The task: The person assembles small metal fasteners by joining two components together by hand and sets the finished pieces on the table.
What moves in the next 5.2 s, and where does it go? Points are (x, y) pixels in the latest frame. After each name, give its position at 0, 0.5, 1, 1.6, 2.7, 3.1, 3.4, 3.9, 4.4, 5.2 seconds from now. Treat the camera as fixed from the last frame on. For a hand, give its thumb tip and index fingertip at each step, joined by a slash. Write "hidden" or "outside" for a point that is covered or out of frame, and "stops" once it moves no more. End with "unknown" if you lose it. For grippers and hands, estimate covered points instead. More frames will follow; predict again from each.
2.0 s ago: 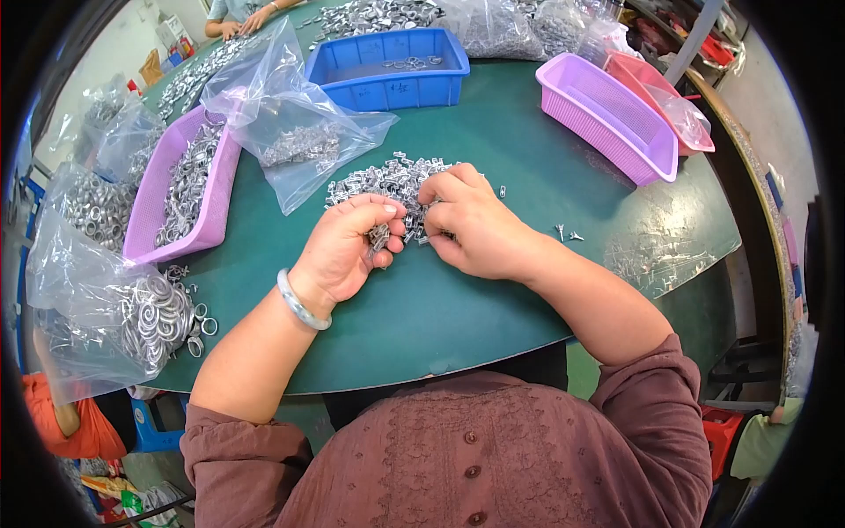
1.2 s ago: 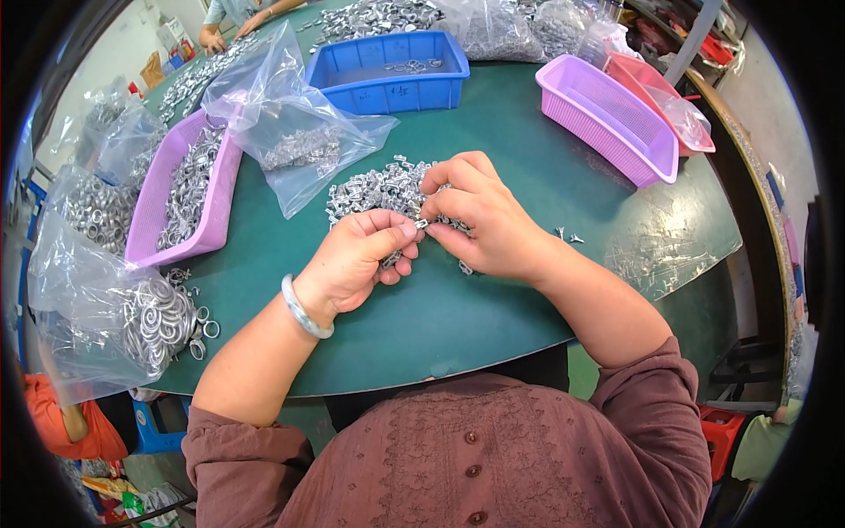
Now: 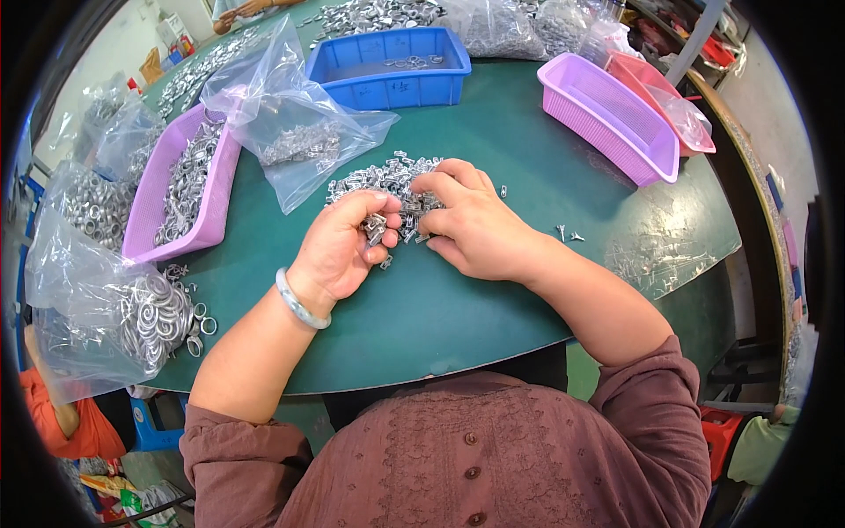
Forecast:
handful of small metal fasteners: (374, 228) (383, 249) (387, 255) (375, 221) (375, 240) (375, 243) (378, 246) (383, 252) (388, 258) hidden
small silver metal fastener: hidden hidden hidden hidden (410, 213) (408, 208) (411, 213) (410, 217) (419, 220) (425, 235)
left hand: (379, 195)/(393, 202) (401, 213)/(408, 229) (407, 220)/(415, 229) (370, 190)/(384, 193) (390, 203)/(397, 208) (391, 204)/(398, 207) (405, 215)/(409, 215) (408, 222)/(411, 225) (410, 223)/(415, 227) (422, 240)/(423, 247)
right hand: (434, 243)/(431, 236) (435, 226)/(435, 221) (432, 225)/(432, 212) (437, 223)/(438, 216) (422, 210)/(418, 204) (422, 210)/(420, 201) (421, 209)/(420, 202) (422, 217)/(420, 207) (428, 218)/(424, 214) (435, 243)/(433, 234)

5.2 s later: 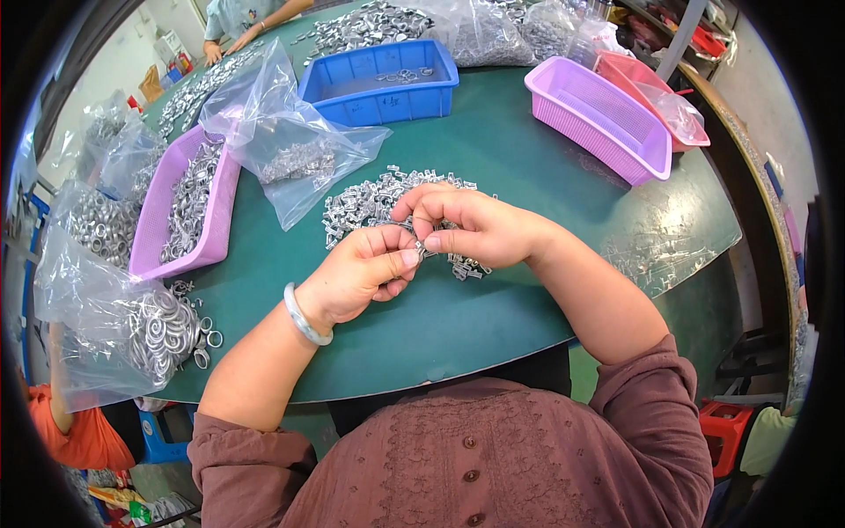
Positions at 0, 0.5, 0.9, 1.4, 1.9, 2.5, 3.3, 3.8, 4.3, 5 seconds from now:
handful of small metal fasteners: hidden hidden hidden (379, 275) (380, 262) (380, 265) (376, 252) (382, 266) (377, 260) (379, 256)
small silver metal fastener: (420, 247) (423, 251) (408, 233) (415, 243) (412, 237) (412, 234) (417, 217) (415, 231) stops
left hand: (417, 252)/(418, 258) (419, 256)/(418, 264) (403, 235)/(402, 243) (408, 239)/(410, 249) (395, 227)/(408, 244) (398, 231)/(407, 240) (375, 224)/(385, 227) (399, 223)/(409, 238) (397, 222)/(403, 239) (395, 221)/(399, 228)
right hand: (430, 254)/(428, 246) (431, 263)/(434, 248) (437, 255)/(443, 242) (427, 239)/(415, 235) (424, 237)/(419, 232) (425, 238)/(421, 229) (428, 220)/(414, 207) (417, 242)/(410, 225) (419, 242)/(408, 212) (422, 234)/(421, 228)

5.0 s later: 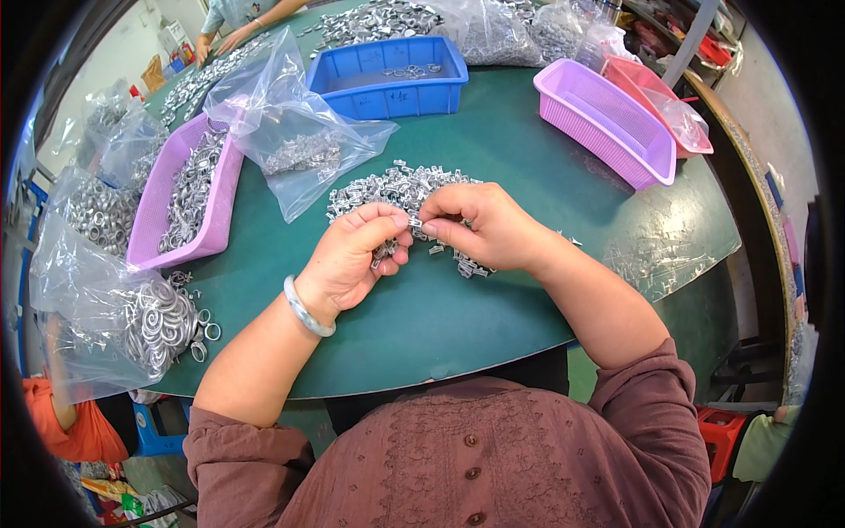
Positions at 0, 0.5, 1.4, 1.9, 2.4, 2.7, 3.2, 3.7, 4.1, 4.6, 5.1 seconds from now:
handful of small metal fasteners: (383, 251) (371, 229) (385, 252) (383, 252) (383, 253) (380, 246) (379, 255) (386, 262) (390, 264) (392, 258) (391, 257)
small silver metal fastener: hidden hidden hidden hidden hidden hidden (439, 248) (426, 233) (420, 227) stops
left hand: (401, 215)/(404, 222) (364, 196)/(380, 201) (402, 216)/(405, 228) (396, 209)/(406, 230) (396, 213)/(403, 225) (381, 214)/(391, 218) (395, 224)/(406, 225) (404, 224)/(412, 237) (409, 229)/(415, 239) (410, 227)/(415, 231) (406, 224)/(414, 231)
right hand: (428, 229)/(426, 224) (423, 243)/(427, 235) (429, 234)/(430, 229) (429, 229)/(431, 220) (435, 224)/(432, 213) (447, 249)/(447, 245) (444, 248)/(443, 243) (434, 234)/(437, 229) (429, 232)/(423, 214) (430, 228)/(431, 220) (432, 228)/(431, 217)

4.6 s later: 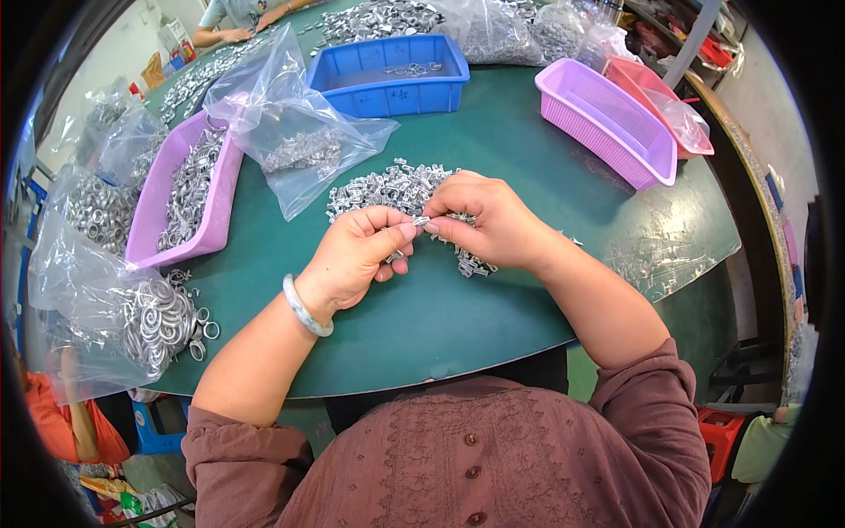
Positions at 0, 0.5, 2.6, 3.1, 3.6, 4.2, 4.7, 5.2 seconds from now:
small silver metal fastener: (421, 222) (421, 223) (425, 218) (423, 222) (401, 233) (419, 216) (433, 201) (429, 207)
left hand: (410, 226)/(415, 230) (407, 223)/(414, 230) (392, 208)/(411, 217) (400, 228)/(411, 215) (399, 213)/(405, 211) (403, 213)/(414, 215) (395, 207)/(401, 216) (400, 213)/(401, 220)
right hand: (431, 227)/(432, 219) (433, 227)/(432, 216) (437, 224)/(436, 215) (435, 226)/(436, 218) (416, 240)/(411, 228) (421, 214)/(424, 208) (437, 206)/(436, 193) (437, 211)/(436, 203)

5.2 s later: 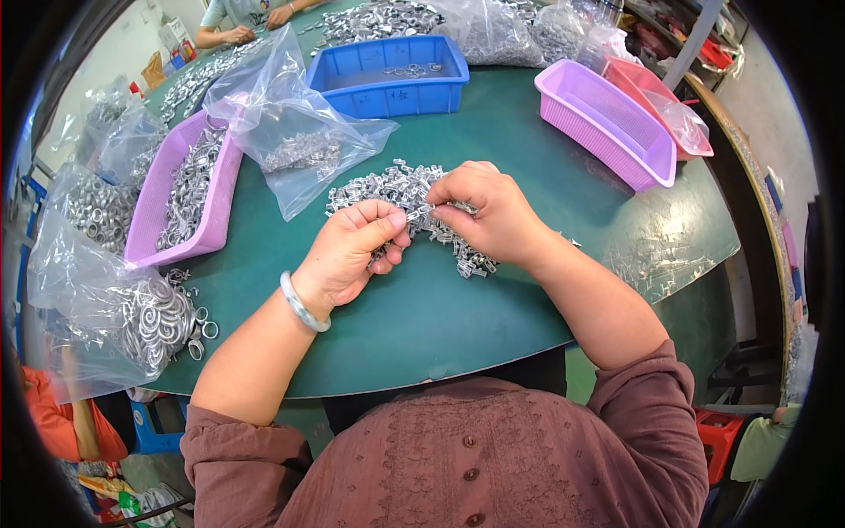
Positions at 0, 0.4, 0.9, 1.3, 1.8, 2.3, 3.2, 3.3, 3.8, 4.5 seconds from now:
left hand: (399, 213)/(400, 221) (396, 210)/(400, 218) (395, 209)/(400, 219) (394, 208)/(398, 219) (388, 206)/(395, 212) (380, 201)/(393, 202) (245, 40)/(246, 52) (284, 63)/(284, 60) (414, 225)/(419, 210) (417, 231)/(422, 215)
right hand: (436, 212)/(435, 203) (434, 217)/(436, 207) (433, 217)/(434, 206) (434, 217)/(435, 206) (434, 215)/(434, 204) (413, 77)/(421, 76) (480, 203)/(472, 193) (480, 214)/(472, 203) (454, 232)/(460, 221) (452, 222)/(454, 218)

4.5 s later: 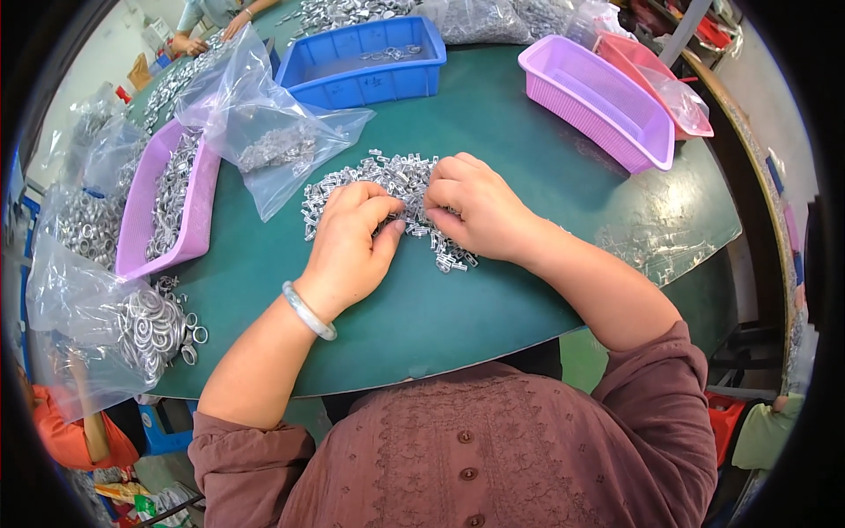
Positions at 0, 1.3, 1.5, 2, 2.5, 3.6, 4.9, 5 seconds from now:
left hand: (395, 224)/(400, 207) (405, 216)/(402, 214) (407, 218)/(402, 217) (414, 227)/(414, 213) (400, 210)/(399, 207) (405, 223)/(405, 224) (419, 255)/(425, 239) (417, 258)/(424, 244)
right hand: (432, 213)/(434, 208) (434, 209)/(426, 210) (431, 217)/(428, 215) (435, 217)/(438, 210) (436, 213)/(435, 205) (428, 239)/(424, 219) (442, 207)/(433, 196) (442, 208)/(433, 198)

